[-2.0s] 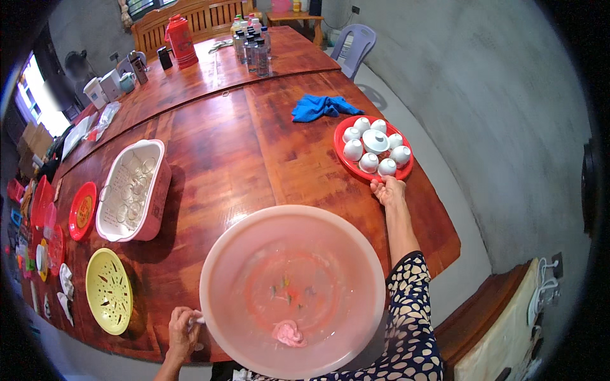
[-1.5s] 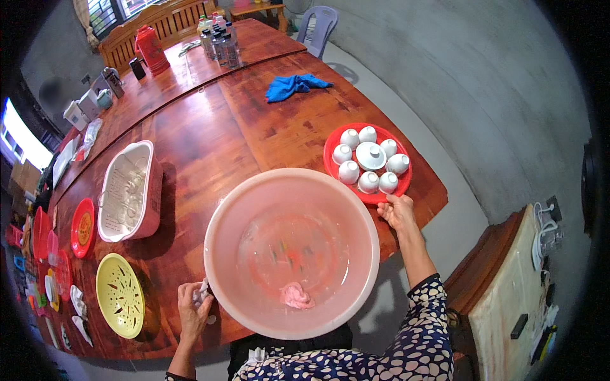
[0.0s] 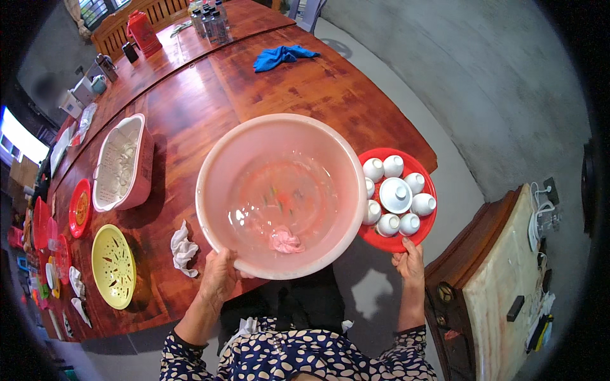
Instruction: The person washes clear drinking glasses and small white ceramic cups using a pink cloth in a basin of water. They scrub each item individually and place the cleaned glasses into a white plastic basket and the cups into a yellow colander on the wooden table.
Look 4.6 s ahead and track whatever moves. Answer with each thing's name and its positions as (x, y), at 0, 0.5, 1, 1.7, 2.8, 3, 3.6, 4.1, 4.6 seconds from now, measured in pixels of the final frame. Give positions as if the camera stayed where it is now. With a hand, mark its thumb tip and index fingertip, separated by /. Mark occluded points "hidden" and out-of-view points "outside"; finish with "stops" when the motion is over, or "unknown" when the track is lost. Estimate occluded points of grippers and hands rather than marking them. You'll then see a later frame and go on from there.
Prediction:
pink plastic basin: (281, 196) (287, 139) (261, 96) stops
round red tea tray: (395, 199) (396, 210) (352, 234) (277, 238) (186, 201) (181, 198) stops
crumpled white rag: (183, 250) (183, 250) (179, 198) (127, 206) stops
small pink cloth: (285, 240) (292, 181) (270, 142) stops
white lidded tea bowl: (396, 195) (405, 211) (366, 238) (296, 250) (190, 207) (184, 202) (177, 193) (175, 196) (132, 164)
small white ceramic cup: (423, 204) (432, 211) (396, 213) (318, 214) (195, 169) (189, 165) (180, 167) (179, 144) (178, 114)
small white ceramic cup: (409, 224) (420, 235) (395, 246) (325, 245) (212, 186) (206, 182) (196, 179) stops
small white ceramic cup: (388, 225) (399, 240) (372, 267) (301, 271) (205, 211) (198, 208) (192, 204) stops
small white ceramic cup: (371, 211) (379, 231) (345, 273) (278, 283) (195, 238) (190, 234) (177, 229) stops
small white ceramic cup: (367, 188) (370, 207) (319, 252) (249, 267) (169, 235) (164, 231) hidden hidden (147, 220)
small white ceramic cup: (373, 170) (377, 184) (316, 221) (247, 239) (165, 222) (160, 218) (148, 210) stops
small white ceramic cup: (393, 166) (398, 178) (339, 201) (272, 216) (177, 200) (172, 196) (163, 192) stops
small white ceramic cup: (414, 183) (417, 188) (365, 194) (283, 199) (174, 172) (169, 169) (159, 164) stops
left hand: (234, 252)/(241, 241) (253, 186)/(260, 185) (190, 212)/(182, 197) (219, 239)/(218, 243) (149, 229)/(149, 229) (147, 226)/(145, 227) (177, 212)/(161, 172) (180, 211)/(163, 172) (142, 175)/(128, 134)
right hand: (405, 237)/(404, 235) (417, 248)/(414, 245) (399, 263)/(390, 255) (343, 266)/(335, 259) (242, 201)/(248, 183) (238, 205)/(240, 175) (186, 165)/(184, 155) (194, 175)/(188, 164) (186, 123)/(186, 103)

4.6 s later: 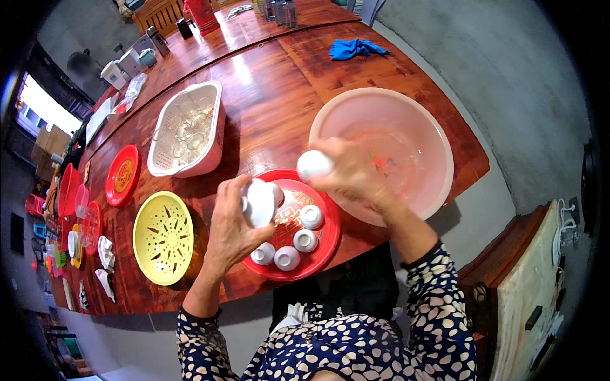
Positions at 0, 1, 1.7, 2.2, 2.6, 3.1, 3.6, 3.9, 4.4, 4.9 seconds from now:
white lidded tea bowl: (257, 203) (359, 156) (357, 146) stops
small white ceramic cup: (314, 166) (386, 140) (402, 135) stops
small white ceramic cup: hidden (373, 147) (371, 133) stops
small white ceramic cup: (311, 216) (311, 216) (311, 216) (304, 214) (409, 147) (391, 159) (385, 151) stops
small white ceramic cup: (305, 240) (305, 240) (305, 240) (299, 240) (393, 164) (377, 171) stops
small white ceramic cup: (251, 207) (251, 207) (251, 207) (251, 207) (251, 207) (251, 207) (258, 206) (258, 208) (254, 208) (284, 185)
small white ceramic cup: (274, 194) (274, 194) (274, 194) (274, 194) (274, 194) (274, 194) (259, 192) (265, 193) (278, 195) (299, 197)
left hand: (273, 219)/(258, 175) (369, 155)/(354, 141) (273, 249)/(268, 221) (285, 279)/(268, 246) (292, 273)/(275, 248) (301, 268)/(281, 245) (298, 271)/(283, 246) (296, 273)/(281, 248) (294, 271)/(281, 248) (289, 270)/(276, 249)
right hand: (318, 173)/(318, 152) (382, 142)/(383, 132) (319, 258)/(297, 238) (310, 252)/(299, 224) (396, 182)/(397, 155) (382, 173)/(377, 142) (261, 219)/(243, 193) (262, 211)/(240, 199) (253, 205)/(240, 202) (303, 212)/(293, 165)

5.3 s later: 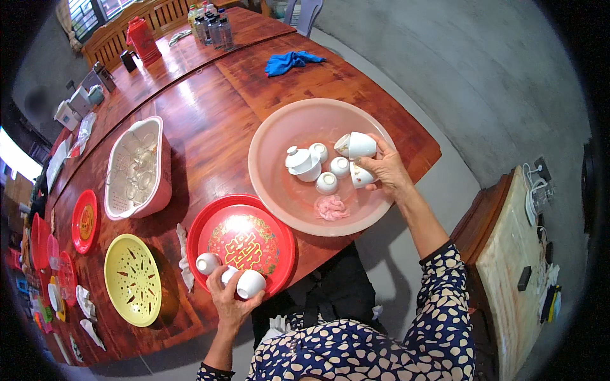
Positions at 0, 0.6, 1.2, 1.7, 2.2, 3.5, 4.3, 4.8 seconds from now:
small white ceramic cup: (251, 284) (250, 287) (312, 193) (310, 197) hidden (306, 200) stops
small white ceramic cup: (230, 275) (234, 273) (291, 178) (284, 183) (278, 187) (286, 189) stops
small white ceramic cup: (208, 263) (208, 263) (208, 263) (208, 263) (208, 263) (226, 245) (362, 165) (364, 164)
small white ceramic cup: (360, 145) (345, 159) (328, 159) (337, 160) (340, 160) (340, 166) stops
small white ceramic cup: (362, 173) (349, 182) (337, 181) (339, 183) (343, 184) (352, 188) stops
left hand: (260, 293)/(242, 275) (261, 298)/(246, 273) (315, 208)/(303, 181) (310, 211)/(294, 194) (306, 197)/(300, 192) (242, 251)/(225, 234) (276, 255)/(268, 247) (219, 292)/(211, 297)
right hand: (357, 160)/(363, 136) (341, 168)/(348, 153) (330, 168)/(334, 152) (337, 168)/(341, 165) (343, 167)/(347, 165) (316, 218)/(312, 189) (367, 175)/(358, 153) (369, 170)/(358, 150)

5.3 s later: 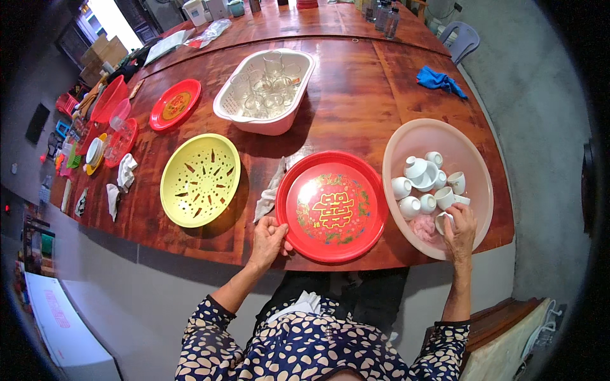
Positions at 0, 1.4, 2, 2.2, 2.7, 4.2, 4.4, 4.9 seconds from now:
round red tea tray: (332, 206) (313, 213) stops
small pink cloth: (423, 227) (423, 227) (423, 227) (423, 227) (423, 227) (433, 199) (426, 226) (450, 207)
yellow colander: (200, 180) (205, 183) (299, 206) stops
small white ceramic cup: (409, 207) (409, 207) (409, 207) (409, 207) (409, 207) (422, 211) (416, 218) (425, 201)
left hand: (286, 224)/(281, 224) (199, 233)/(205, 225) (274, 247)/(279, 239) (274, 243)/(279, 242) (270, 228)/(265, 223) (417, 224)/(422, 199) (411, 231)/(420, 203) (427, 216)/(423, 188)
right hand: (447, 219)/(450, 209) (332, 269)/(324, 261) (362, 279)/(361, 269) (409, 258)/(407, 248) (447, 242)/(447, 238) (434, 203)/(434, 197) (429, 224)/(427, 225) (446, 216)/(451, 201)

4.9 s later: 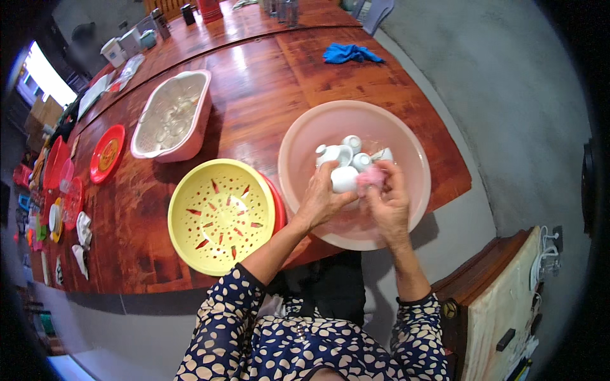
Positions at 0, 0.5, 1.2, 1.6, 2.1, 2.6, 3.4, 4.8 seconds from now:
small pink cloth: (370, 178) (341, 170) (341, 165) (352, 184) (339, 221) (328, 180) (337, 177) (339, 179)
small white ceramic cup: (344, 179) (341, 187) (341, 186) (338, 181) (328, 175) (329, 175) stops
left hand: (351, 193)/(340, 167) (350, 196)/(341, 169) (354, 194)/(343, 168) (354, 195)/(346, 168) (329, 161)/(334, 158) (325, 164)/(339, 163) (322, 164)/(342, 161) (322, 159)/(344, 160)
right hand: (367, 188)/(369, 171) (346, 175)/(343, 163) (351, 167)/(348, 158) (360, 201)/(360, 190) (347, 221)/(353, 215) (337, 187)/(337, 172) (343, 184)/(343, 173) (345, 189)/(346, 176)

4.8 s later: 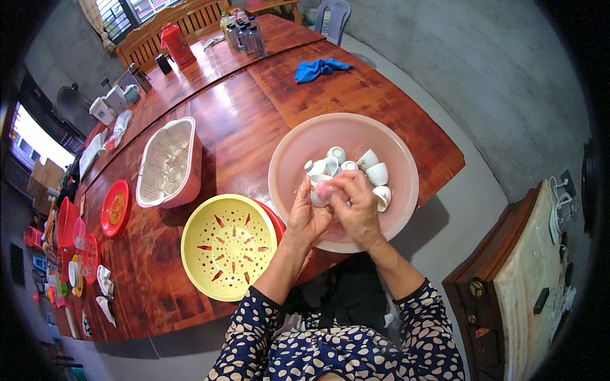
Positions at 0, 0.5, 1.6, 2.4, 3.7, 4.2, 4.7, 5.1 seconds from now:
small pink cloth: (324, 190) (330, 187) (335, 192) (330, 191) (338, 193) (349, 230) (341, 200) (310, 196)
small white ceramic cup: (319, 190) (330, 197) (330, 199) (327, 202) (330, 200) (327, 190) (329, 189) hidden
left hand: (306, 175)/(327, 171) (313, 174)/(332, 177) (318, 176)/(332, 183) (312, 179)/(332, 183) (307, 177)/(326, 183) (313, 178)/(320, 177) (314, 182)/(323, 175) (305, 179)/(325, 176)
right hand: (331, 197)/(329, 185) (338, 190)/(334, 182) (338, 197)/(339, 193) (336, 203)/(336, 191) (354, 202)/(352, 201) (360, 226)/(360, 218) (343, 209)/(339, 195) (319, 192)/(312, 186)

